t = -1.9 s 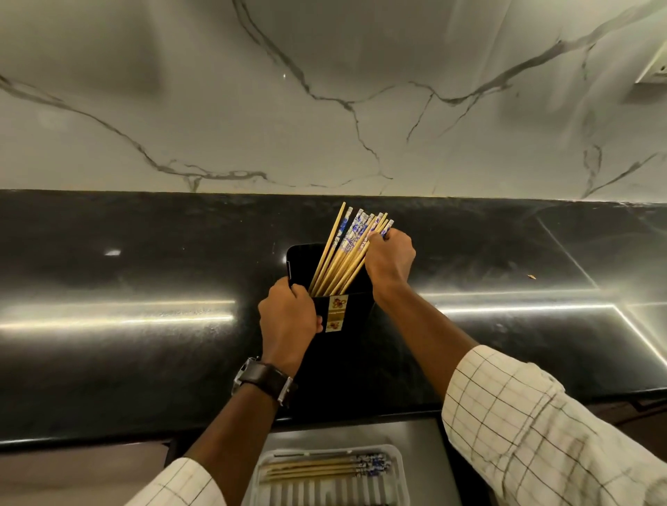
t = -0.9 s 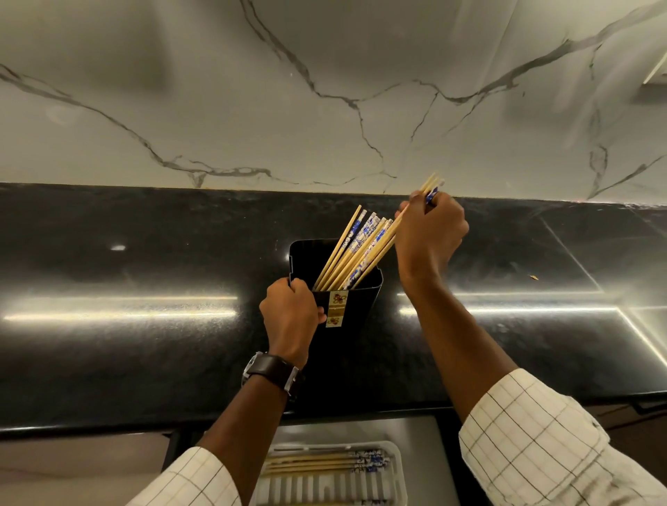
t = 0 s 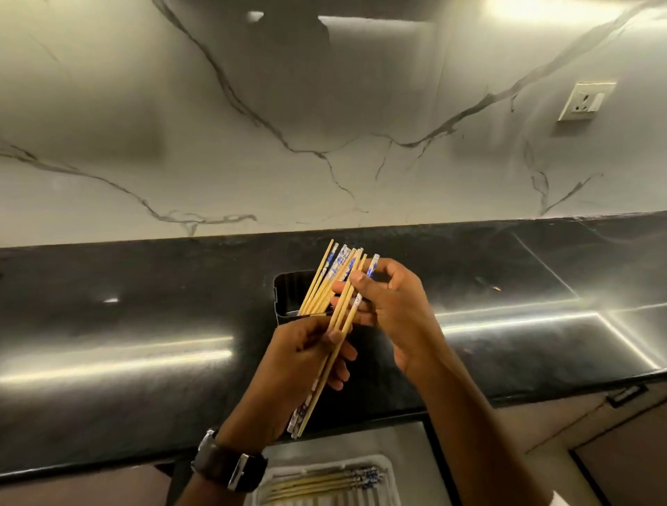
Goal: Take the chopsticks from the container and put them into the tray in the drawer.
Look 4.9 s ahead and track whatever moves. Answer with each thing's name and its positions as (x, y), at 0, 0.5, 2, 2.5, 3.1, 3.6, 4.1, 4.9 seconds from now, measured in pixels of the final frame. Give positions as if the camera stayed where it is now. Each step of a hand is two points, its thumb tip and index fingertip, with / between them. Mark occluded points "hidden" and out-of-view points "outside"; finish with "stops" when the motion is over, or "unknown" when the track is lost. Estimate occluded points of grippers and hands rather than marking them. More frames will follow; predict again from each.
bunch of wooden chopsticks with blue-white ends: (333, 342) (273, 361) outside (316, 505) (322, 502) hidden hidden hidden
left hand: (330, 331)/(345, 329) (252, 344)/(266, 334) (285, 503)/(282, 505) (291, 504)/(289, 498) (298, 490)/(306, 487) (275, 395)/(283, 403) (284, 293)/(270, 284) (282, 304)/(268, 290)
right hand: (359, 270)/(353, 267) (400, 312)/(401, 310) (357, 491)/(356, 489) (362, 489)/(358, 493) (367, 481)/(365, 487) (352, 421)/(343, 427) (366, 285)/(366, 285) (354, 259)/(349, 264)

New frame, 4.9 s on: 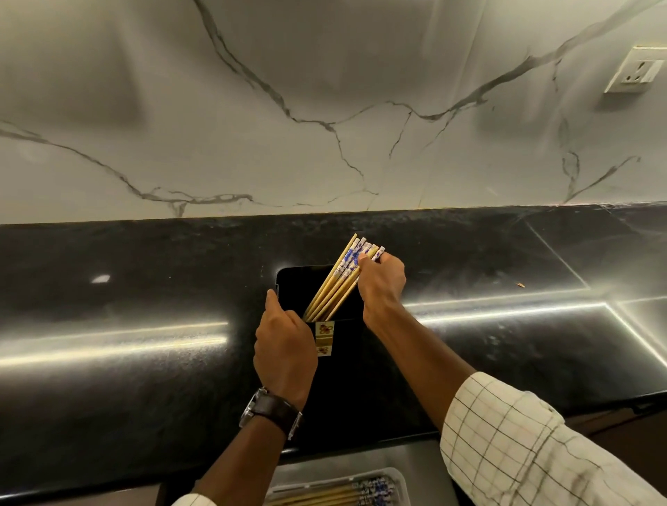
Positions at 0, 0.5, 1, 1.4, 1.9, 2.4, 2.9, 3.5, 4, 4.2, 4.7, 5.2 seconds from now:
bunch of wooden chopsticks with blue-white ends: (348, 282) (354, 282) (381, 262) (420, 245) (357, 332) (273, 403) (244, 431) (260, 481) outside outside outside outside
left hand: (282, 307)/(267, 288) (279, 308)/(261, 291) (279, 308)/(262, 294) (307, 276)/(289, 243) (339, 358)/(353, 360) (251, 387)/(266, 367) (234, 425)/(249, 404) (235, 466)/(241, 446) (217, 494)/(204, 475) outside outside outside
right hand: (367, 253)/(362, 259) (372, 246)/(367, 263) (423, 210)/(416, 221) (477, 186)/(465, 192) (403, 270)/(400, 257) (416, 371)/(412, 363) (331, 456)/(328, 468) outside/(340, 500) outside/(363, 503) outside outside outside

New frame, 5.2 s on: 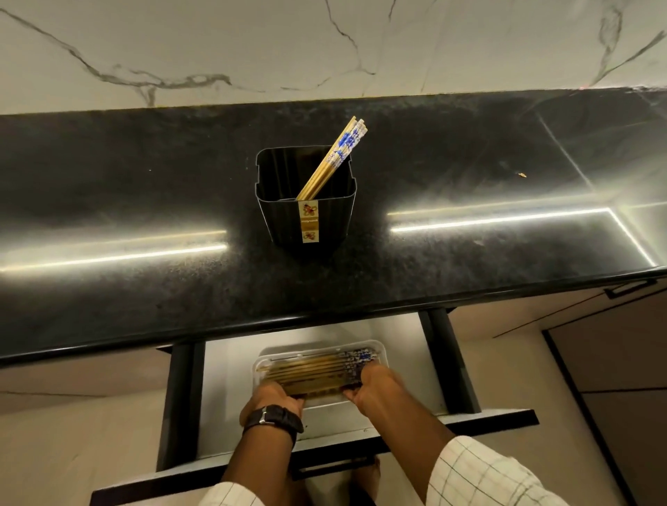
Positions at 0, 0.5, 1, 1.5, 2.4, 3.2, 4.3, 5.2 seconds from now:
bunch of wooden chopsticks with blue-white ends: hidden hidden hidden hidden (327, 163) (364, 123) (298, 390) (320, 384)
left hand: (276, 383)/(278, 381) (272, 361)/(281, 361) (263, 350)/(275, 350) (257, 205)/(252, 198) (285, 198)/(288, 195) (283, 202)/(250, 183) (268, 377)/(276, 374) (280, 368)/(284, 371)
right hand: (363, 372)/(356, 371) (360, 355)/(355, 363) (347, 350)/(336, 354) (364, 223)/(358, 220) (348, 124)/(345, 131) (439, 48)/(432, 46) (348, 384)/(344, 377) (356, 361)/(343, 363)

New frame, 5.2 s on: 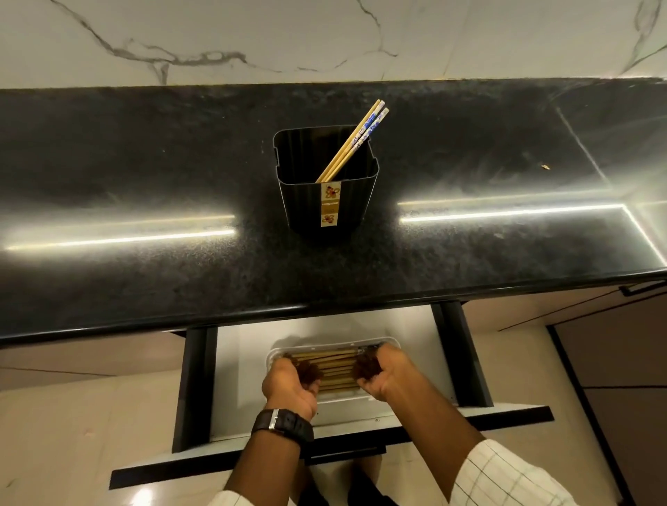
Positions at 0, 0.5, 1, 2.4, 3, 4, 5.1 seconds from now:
bunch of wooden chopsticks with blue-white ends: (351, 145) (351, 145) (351, 145) (348, 128) (440, 39) (282, 228) (263, 246)
left hand: (294, 355)/(297, 358) (289, 356)/(302, 355) (275, 341)/(291, 347) (327, 184)/(318, 190) (366, 116)/(372, 110) (285, 229)/(299, 210) (291, 261)/(302, 247)
right hand: (369, 350)/(356, 352) (371, 361)/(362, 352) (372, 355)/(362, 358) (386, 65)/(383, 64) outside (384, 255)/(384, 248) (349, 315)/(337, 308)

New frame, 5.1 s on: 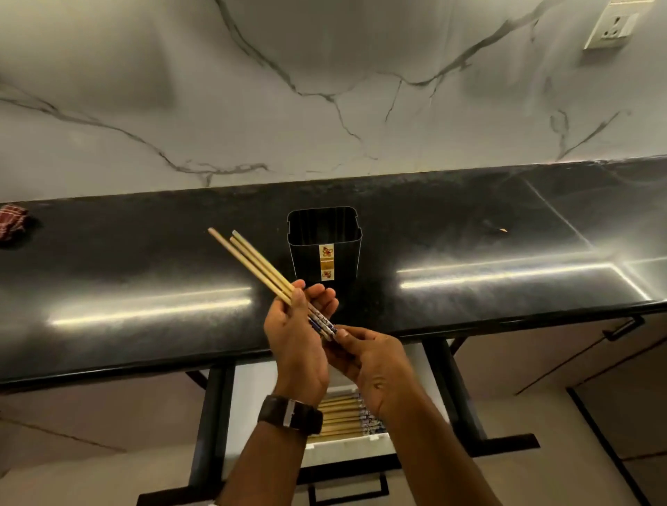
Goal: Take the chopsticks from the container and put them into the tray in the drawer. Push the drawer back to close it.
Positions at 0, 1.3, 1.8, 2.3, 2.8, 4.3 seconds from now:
bunch of wooden chopsticks with blue-white ends: (276, 284) (311, 364) (328, 414) (333, 413) (334, 413) hidden
left hand: (295, 293)/(303, 285) (287, 353)/(289, 347) (302, 419)/(303, 415) (306, 414)/(308, 408) (305, 410)/(312, 411) (277, 413)/(308, 414)
right hand: (339, 336)/(330, 332) (379, 385)/(373, 382) (373, 398)/(365, 399) (374, 396)/(358, 399) (374, 394)/(362, 398) (414, 458)/(406, 468)

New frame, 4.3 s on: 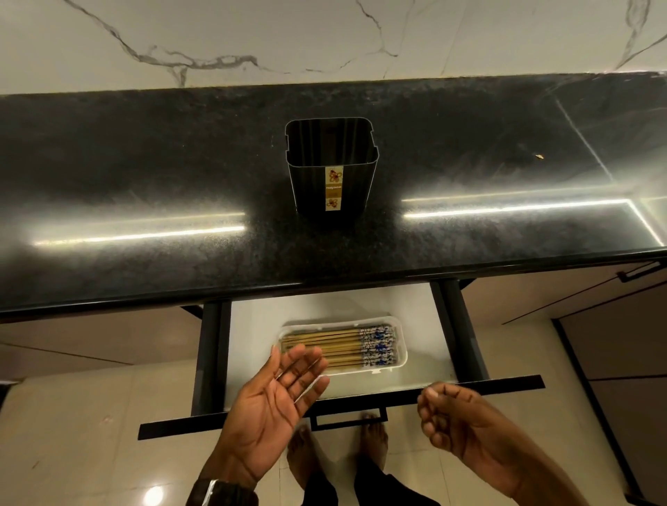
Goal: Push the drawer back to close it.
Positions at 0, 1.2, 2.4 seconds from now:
drawer with black handle: (340, 355) (340, 354) (334, 306)
left hand: (279, 354)/(311, 354) (318, 425)/(324, 422) (310, 338)/(317, 335)
right hand: (423, 403)/(414, 411) (385, 419)/(378, 412) (368, 335)/(364, 329)

